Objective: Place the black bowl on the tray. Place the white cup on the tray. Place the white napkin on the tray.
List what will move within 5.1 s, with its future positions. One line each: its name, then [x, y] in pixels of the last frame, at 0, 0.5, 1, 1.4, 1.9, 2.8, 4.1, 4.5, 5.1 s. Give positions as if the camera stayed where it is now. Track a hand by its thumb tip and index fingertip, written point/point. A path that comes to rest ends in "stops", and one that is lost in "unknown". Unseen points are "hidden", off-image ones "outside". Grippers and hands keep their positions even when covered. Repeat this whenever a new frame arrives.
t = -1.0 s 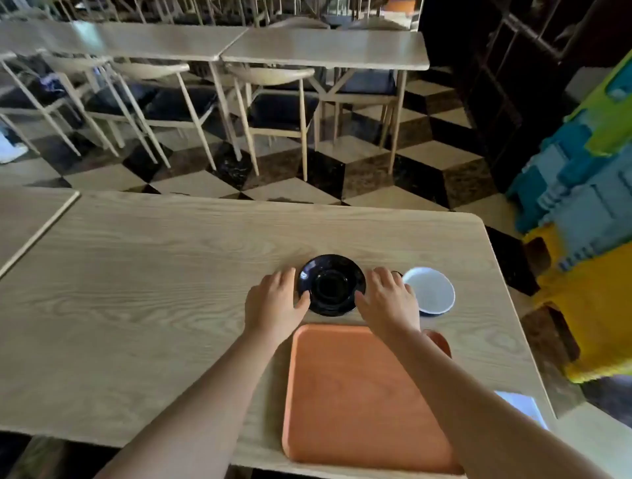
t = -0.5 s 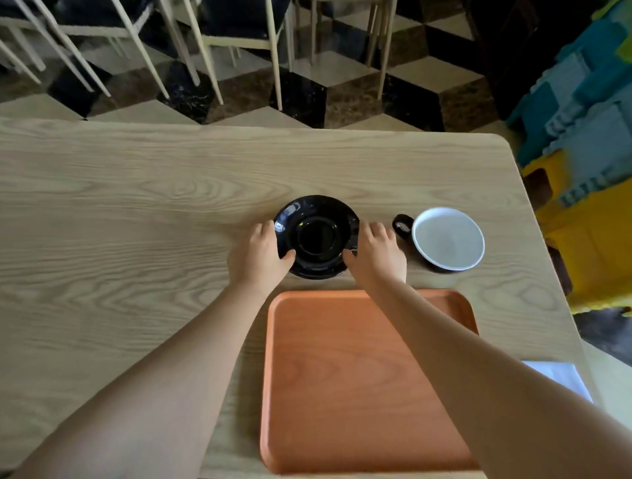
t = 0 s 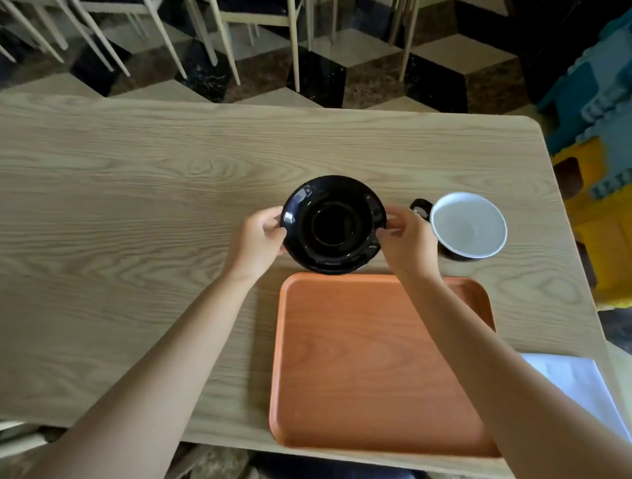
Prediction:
black saucer-like bowl: [333, 224] [329, 323] [327, 324] [341, 332] stops
white cup with black handle: [468, 227] [468, 227] [468, 227] [468, 227] [468, 227] [464, 301] stops
folded white napkin: [576, 393] [576, 393] [576, 393] [576, 393] [576, 393] [576, 393] [576, 393] [582, 423] [507, 415]
left hand: [277, 233]/[291, 210] [271, 331]/[281, 300] [271, 330]/[281, 301] [327, 305]/[321, 282] [432, 263]/[439, 222] [430, 344]/[423, 308] [546, 392]/[555, 352] [530, 371]/[529, 356] [462, 372]/[465, 365]
right hand: [381, 230]/[374, 213] [380, 325]/[374, 306] [377, 327]/[371, 304] [408, 308]/[408, 289] [466, 270]/[479, 229] [489, 344]/[487, 282] [576, 383]/[581, 343] [590, 385]/[587, 369] [538, 397]/[536, 356]

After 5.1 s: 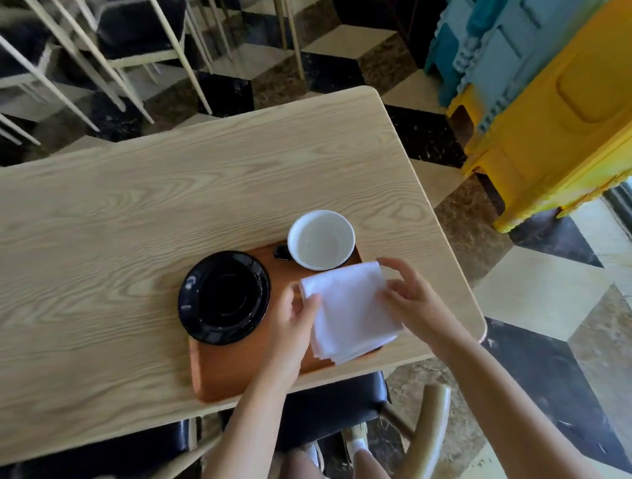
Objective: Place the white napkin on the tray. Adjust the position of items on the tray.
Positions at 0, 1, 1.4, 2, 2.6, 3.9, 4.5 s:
black saucer-like bowl: [224, 297] [224, 297] [224, 297] [220, 298] [225, 315] stops
white cup with black handle: [321, 240] [321, 240] [321, 240] [321, 240] [321, 240] [310, 256] [310, 256]
folded white napkin: [350, 311] [338, 319] [337, 320] [340, 321] stops
left hand: [318, 293]/[319, 287] [338, 371]/[336, 332] [337, 375]/[334, 333] [219, 364]/[218, 334] [221, 389]/[220, 353] [287, 290]/[285, 284] [337, 355]/[345, 329]
right hand: [379, 293]/[371, 263] [364, 337]/[352, 311] [355, 338]/[346, 315] [276, 341]/[261, 316] [277, 363]/[263, 332] [332, 285]/[331, 258] [370, 341]/[359, 306]

